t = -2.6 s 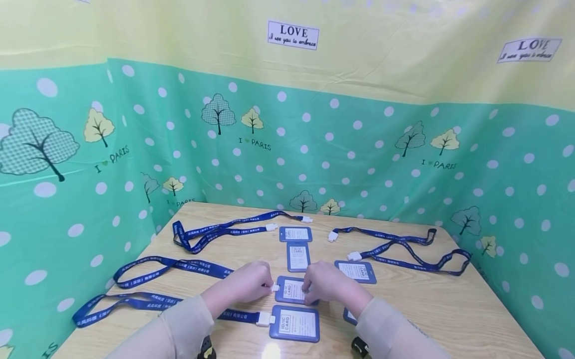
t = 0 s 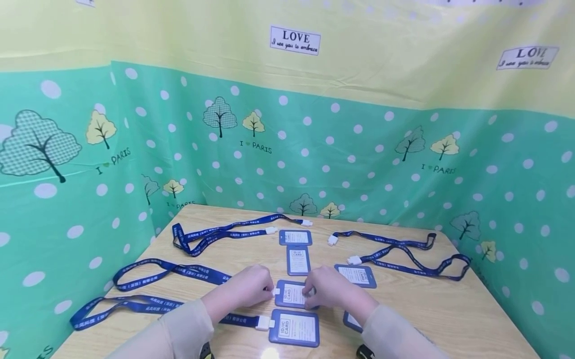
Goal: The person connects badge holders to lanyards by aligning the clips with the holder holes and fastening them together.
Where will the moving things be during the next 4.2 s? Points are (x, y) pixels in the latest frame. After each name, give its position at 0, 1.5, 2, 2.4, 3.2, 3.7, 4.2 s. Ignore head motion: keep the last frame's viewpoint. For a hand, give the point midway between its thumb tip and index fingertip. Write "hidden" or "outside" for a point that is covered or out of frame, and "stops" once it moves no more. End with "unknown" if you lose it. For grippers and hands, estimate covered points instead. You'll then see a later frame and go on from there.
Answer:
left hand: (269, 301) (278, 248) (279, 224) (277, 216) (274, 215) (272, 225) (266, 238)
right hand: (299, 304) (308, 249) (318, 221) (324, 209) (323, 209) (317, 222) (310, 232)

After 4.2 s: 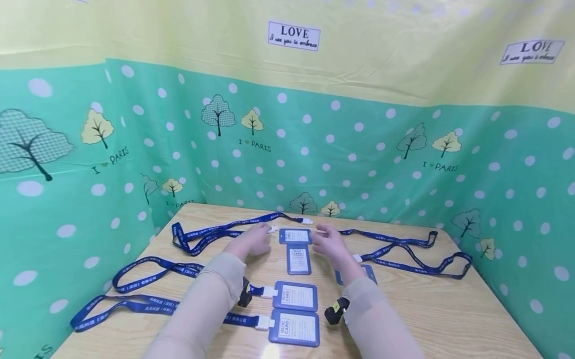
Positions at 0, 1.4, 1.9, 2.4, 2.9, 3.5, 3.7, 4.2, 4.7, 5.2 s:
blue lanyard with white clip: (208, 237) (205, 240) (203, 243) stops
left hand: (266, 238) (265, 247) (267, 253) (264, 259) (264, 259) (259, 265) stops
right hand: (310, 231) (303, 238) (296, 244) (293, 251) (290, 249) (282, 253) (280, 254) (285, 247) (293, 224) (294, 222)

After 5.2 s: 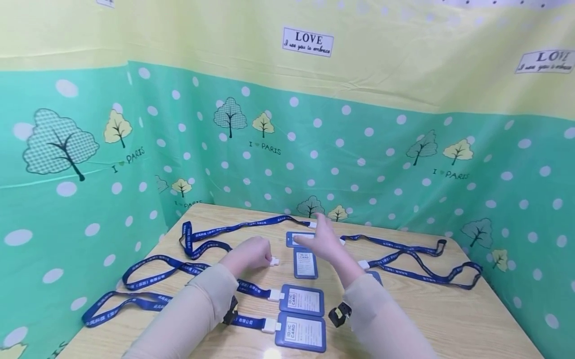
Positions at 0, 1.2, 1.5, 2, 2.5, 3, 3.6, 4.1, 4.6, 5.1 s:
right hand: (303, 226) (297, 266) (297, 269) (299, 272) (304, 277) stops

